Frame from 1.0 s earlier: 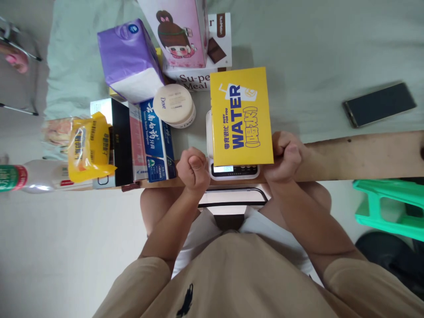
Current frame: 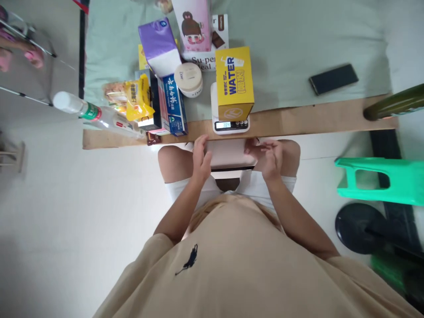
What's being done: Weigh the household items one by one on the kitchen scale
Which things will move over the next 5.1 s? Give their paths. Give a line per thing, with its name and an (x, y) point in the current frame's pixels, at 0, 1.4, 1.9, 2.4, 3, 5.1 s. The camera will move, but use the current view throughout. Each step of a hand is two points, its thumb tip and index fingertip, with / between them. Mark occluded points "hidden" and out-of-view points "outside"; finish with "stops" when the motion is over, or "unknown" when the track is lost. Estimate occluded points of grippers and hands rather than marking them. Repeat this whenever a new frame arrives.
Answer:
yellow WATER carton: (235, 82) (305, 77) (354, 104) (355, 103) stops
cream Dove jar: (189, 79) (189, 79) (189, 79) (189, 79) (189, 79) (232, 86)
left hand: (210, 152)/(210, 135) (287, 104)/(285, 75) unknown

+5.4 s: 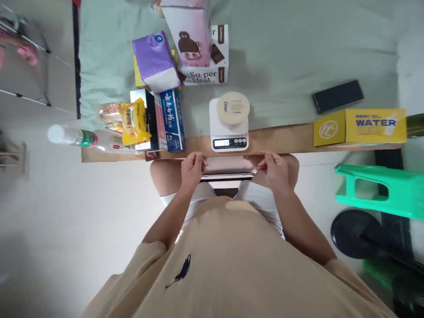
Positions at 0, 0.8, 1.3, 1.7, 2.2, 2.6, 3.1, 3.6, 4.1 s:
cream Dove jar: (233, 110) (233, 110) (233, 110) (230, 109) (229, 108) (306, 103) (419, 116) (395, 122) (395, 122)
left hand: (201, 151)/(204, 158) (207, 163)/(207, 169) (205, 141)/(209, 142) (221, 126)/(209, 103) (232, 128)/(220, 101) (308, 131)/(296, 89) outside/(383, 123) (370, 140)/(369, 104) (207, 166)/(215, 168)
right hand: (264, 151)/(258, 154) (254, 159)/(248, 170) (251, 154)/(248, 142) (245, 128)/(246, 111) (234, 123)/(238, 96) (311, 125)/(333, 83) (423, 127)/outside (416, 146)/outside (254, 158)/(250, 153)

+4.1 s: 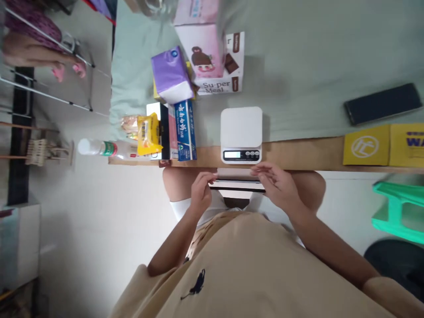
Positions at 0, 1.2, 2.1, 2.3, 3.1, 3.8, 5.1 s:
yellow snack packet: (148, 134) (167, 138) (239, 128) (239, 128) (239, 128) (241, 126) (412, 133)
right hand: (262, 176)/(258, 169) (174, 173)/(165, 142) (271, 154)/(269, 145) (280, 171)/(276, 169) (271, 176)/(268, 176) (248, 152)/(243, 129) (405, 171)/outside

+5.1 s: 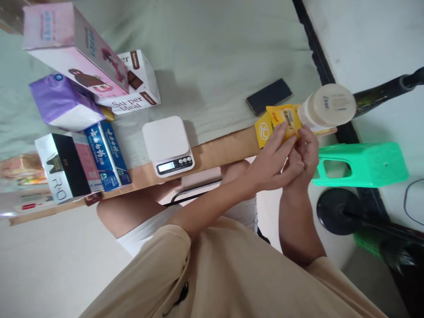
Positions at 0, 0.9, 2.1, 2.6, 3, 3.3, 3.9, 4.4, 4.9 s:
black and silver RIO box: (62, 167) (62, 167) (91, 166) (170, 136) (161, 140) (164, 143) stops
left hand: (303, 167)/(303, 137) (100, 233)/(95, 204) (100, 233)/(89, 197) (166, 182)/(166, 153) (161, 179)/(163, 154) (143, 184)/(155, 170) (152, 187)/(158, 187) stops
right hand: (288, 150)/(298, 130) (160, 206)/(152, 196) (99, 229)/(96, 193) (170, 180)/(166, 156) (163, 179)/(159, 159) (190, 172)/(186, 158) (201, 162)/(198, 161) stops

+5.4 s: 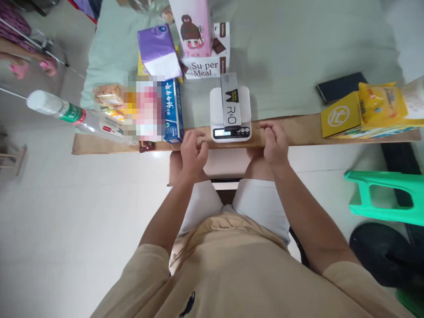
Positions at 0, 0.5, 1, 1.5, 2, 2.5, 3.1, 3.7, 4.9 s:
black and silver RIO box: (231, 101) (231, 102) (249, 102) (316, 115) (320, 116) (319, 120) stops
blue toothpaste box: (172, 110) (172, 110) (172, 110) (172, 110) (172, 110) (172, 110) (172, 110) (173, 112) (229, 95)
left hand: (201, 142)/(205, 138) (223, 131)/(225, 115) (257, 143)/(250, 118) (333, 154)/(320, 129) (343, 156)/(325, 134) (242, 163)/(243, 139) (152, 155)/(138, 141) (177, 156)/(169, 141) (227, 136)/(223, 111)
right hand: (267, 128)/(258, 126) (240, 137)/(233, 115) (250, 137)/(247, 120) (313, 147)/(316, 131) (316, 159)/(328, 145) (265, 166)/(267, 153) (179, 149)/(177, 130) (180, 149)/(179, 128) (226, 143)/(236, 116)

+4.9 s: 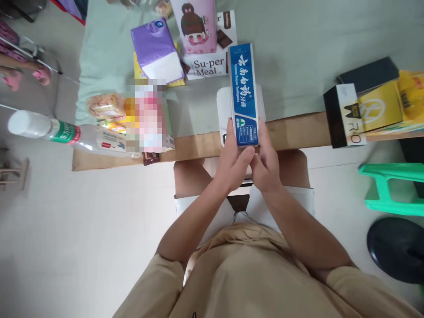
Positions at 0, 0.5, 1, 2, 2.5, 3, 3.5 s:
left hand: (249, 146)/(238, 115) (249, 137)/(240, 116) (200, 126)/(193, 139) (209, 134)/(208, 144) (209, 134)/(208, 145) (210, 132)/(208, 142) (210, 133)/(208, 141)
right hand: (245, 152)/(254, 120) (250, 141)/(253, 116) unknown

